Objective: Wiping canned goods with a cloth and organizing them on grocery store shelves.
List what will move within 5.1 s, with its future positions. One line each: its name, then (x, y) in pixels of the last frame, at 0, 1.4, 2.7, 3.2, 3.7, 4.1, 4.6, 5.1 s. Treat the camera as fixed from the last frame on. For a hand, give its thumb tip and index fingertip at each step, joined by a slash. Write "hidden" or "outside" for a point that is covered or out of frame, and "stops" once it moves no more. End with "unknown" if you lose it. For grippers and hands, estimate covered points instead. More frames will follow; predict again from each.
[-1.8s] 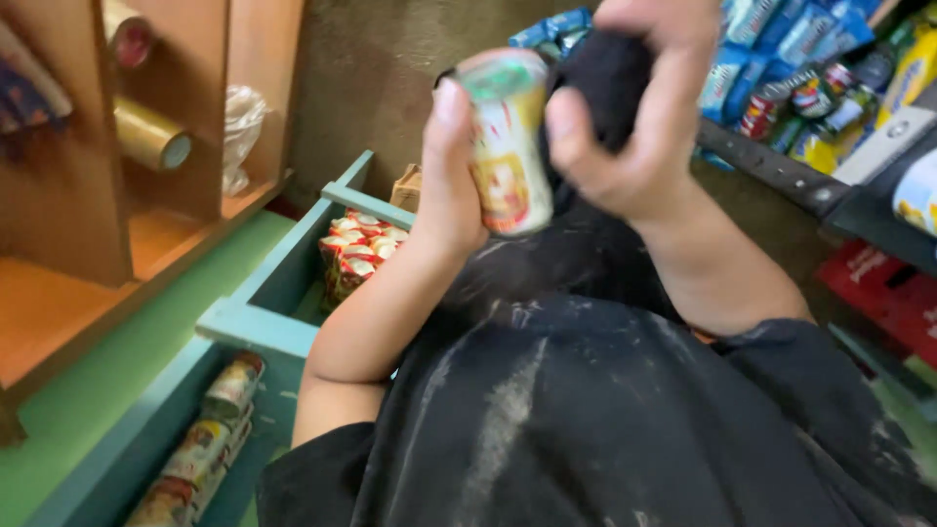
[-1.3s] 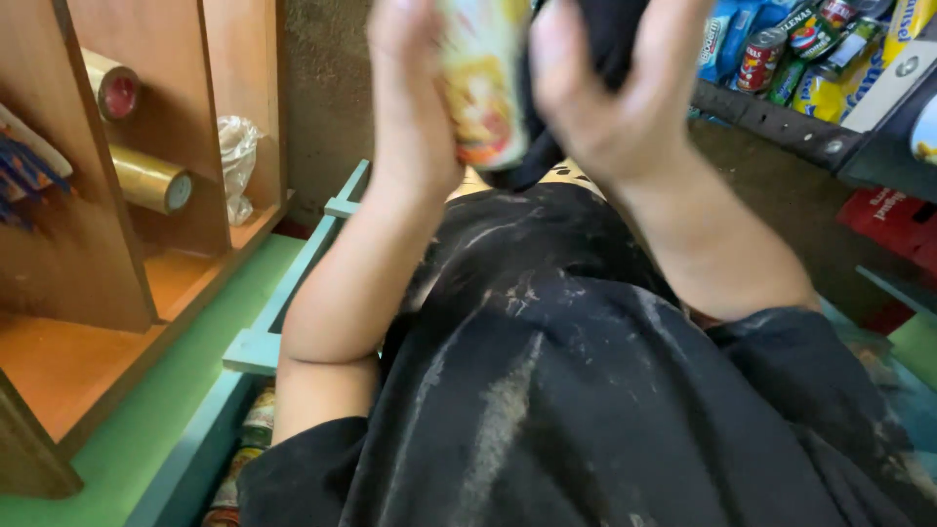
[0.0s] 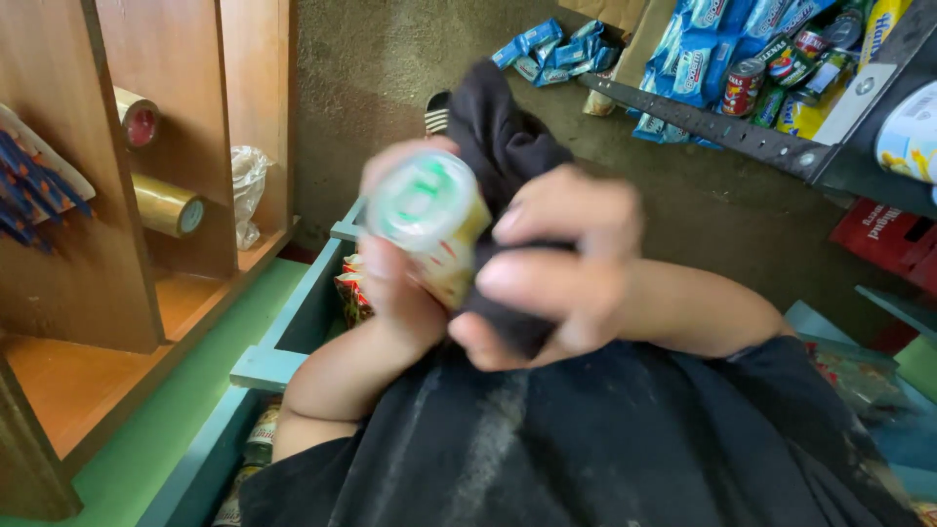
small can with green pull-tab lid: (433, 227) (499, 181) (541, 184) (547, 190) (496, 188) (513, 169) (526, 192) (517, 176)
black cloth: (509, 190) (588, 234) (623, 199) (633, 205) (576, 254) (585, 247) (617, 212) (603, 209)
left hand: (402, 265)/(457, 171) (548, 250)/(468, 66) (541, 196)/(507, 62) (593, 254)/(506, 115) (522, 269)/(437, 67) (502, 202)/(467, 61) (546, 211)/(499, 109) (579, 227)/(473, 104)
right hand: (464, 317)/(510, 265) (573, 253)/(633, 161) (609, 153)/(658, 67) (632, 162)/(672, 76) (562, 239)/(613, 156) (584, 212)/(621, 121) (595, 195)/(625, 94) (595, 180)/(621, 86)

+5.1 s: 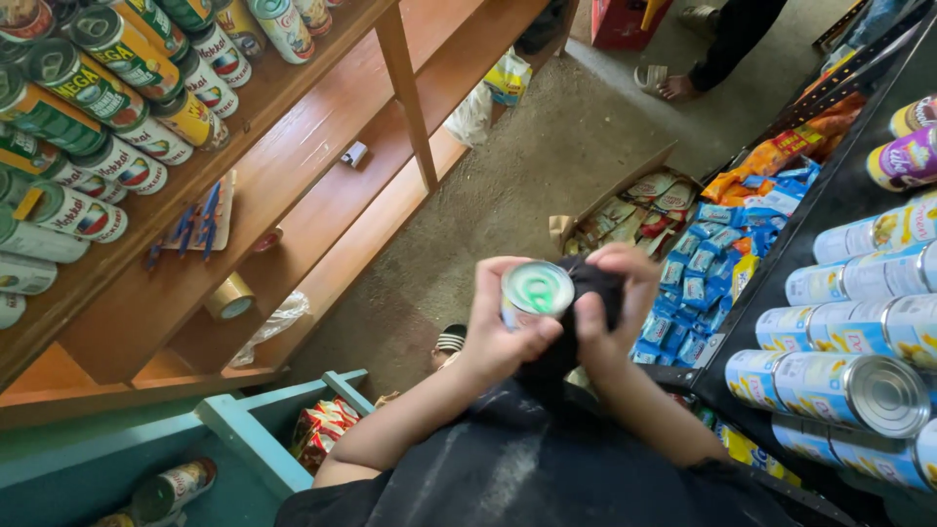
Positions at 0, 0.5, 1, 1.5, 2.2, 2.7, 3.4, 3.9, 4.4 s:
small can with green pull-tab lid: (536, 299) (520, 278) (544, 289) (554, 308) (515, 266) (469, 234) (528, 242) (572, 253) (575, 266)
black cloth: (577, 322) (549, 331) (575, 324) (586, 323) (549, 296) (507, 238) (560, 276) (625, 291) (637, 321)
left hand: (561, 336)/(525, 258) (521, 286)/(507, 234) (542, 304)/(522, 231) (540, 309)/(549, 257) (485, 234)/(509, 195) (457, 234)/(498, 188) (544, 295)/(537, 190) (517, 207)/(578, 210) (547, 226)/(594, 240)
right hand: (575, 300)/(598, 268) (548, 298)/(577, 271) (586, 290)/(609, 260) (605, 285)/(620, 262) (557, 261)/(585, 232) (523, 212)/(549, 191) (570, 246)/(600, 221) (593, 301)/(649, 294) (640, 304)/(674, 287)

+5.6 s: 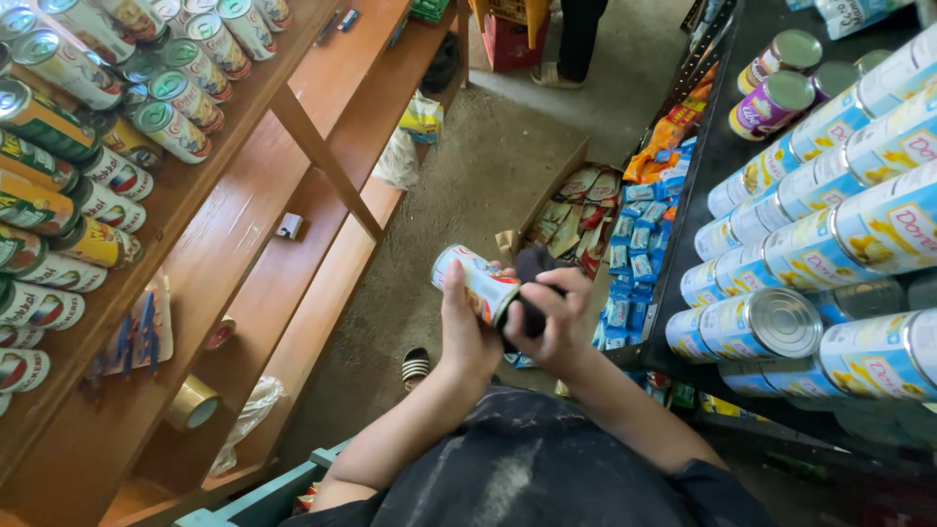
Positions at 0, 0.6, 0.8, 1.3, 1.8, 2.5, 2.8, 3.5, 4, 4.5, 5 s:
small can with green pull-tab lid: (476, 285) (487, 290) (490, 290) (482, 289) (488, 288) (492, 291) (490, 288) (497, 292) (495, 288) (483, 286) (438, 284)
black cloth: (533, 297) (541, 307) (541, 309) (533, 323) (534, 317) (541, 319) (555, 346) (555, 309) (561, 318) (547, 307) (498, 311)
left hand: (446, 260)/(491, 262) (454, 263)/(501, 263) (456, 266)/(502, 265) (451, 265)/(496, 267) (455, 262)/(500, 266) (462, 265)/(504, 267) (461, 264)/(498, 263) (458, 265)/(514, 267) (455, 262)/(511, 262) (445, 263)/(501, 257) (399, 269)/(448, 257)
right hand: (512, 309)/(523, 293) (526, 310)/(538, 297) (515, 320)/(524, 313) (517, 316)/(532, 303) (512, 312)/(526, 303) (523, 312)/(535, 303) (559, 359)/(572, 324) (532, 318)/(543, 303) (511, 335)/(520, 322) (520, 316)/(526, 309) (469, 310)/(485, 311)

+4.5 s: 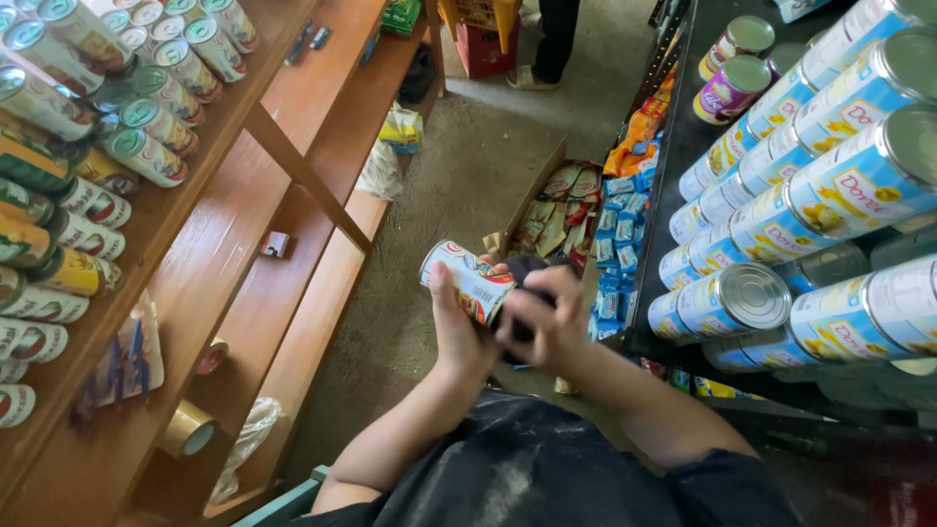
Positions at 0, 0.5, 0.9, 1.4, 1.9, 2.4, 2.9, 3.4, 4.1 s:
small can with green pull-tab lid: (467, 284) (423, 285) (333, 308) (262, 384) outside outside outside outside hidden
black cloth: (530, 300) (483, 307) (379, 297) (355, 363) (406, 346) (400, 343) (394, 345) (403, 352) (452, 320)
left hand: (428, 263)/(484, 256) (384, 272)/(432, 259) (290, 313)/(343, 278) (249, 394)/(261, 382) (205, 510)/outside (187, 506)/outside (188, 504)/outside (260, 485)/(266, 483) (436, 348)/(422, 346)
right hand: (504, 311)/(510, 303) (454, 308)/(470, 308) (370, 296)/(377, 278) (348, 345)/(323, 319) (386, 333)/(354, 315) (380, 324)/(351, 299) (374, 327)/(345, 302) (384, 335)/(357, 310) (458, 303)/(456, 274)

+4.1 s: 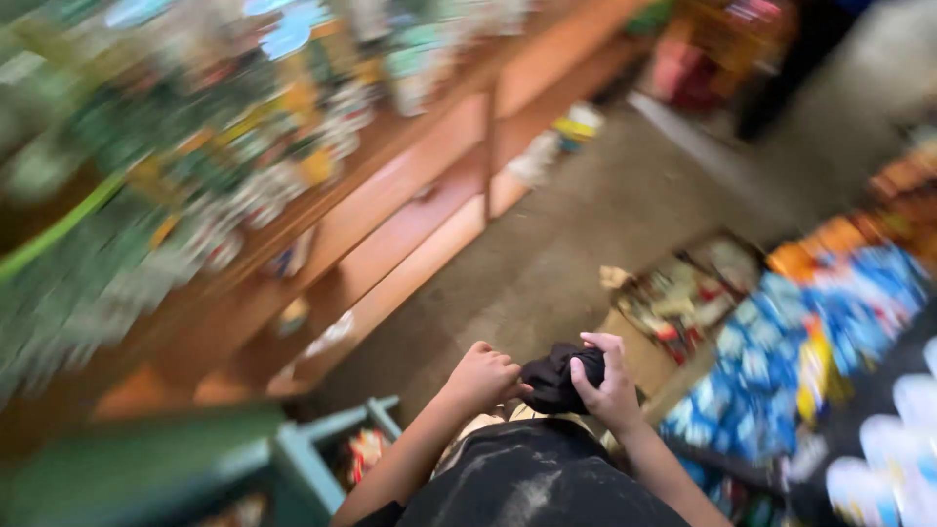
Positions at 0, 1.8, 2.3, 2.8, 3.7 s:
black cloth: (559, 378) hidden outside outside outside
left hand: (524, 389)/(511, 379) outside outside outside outside

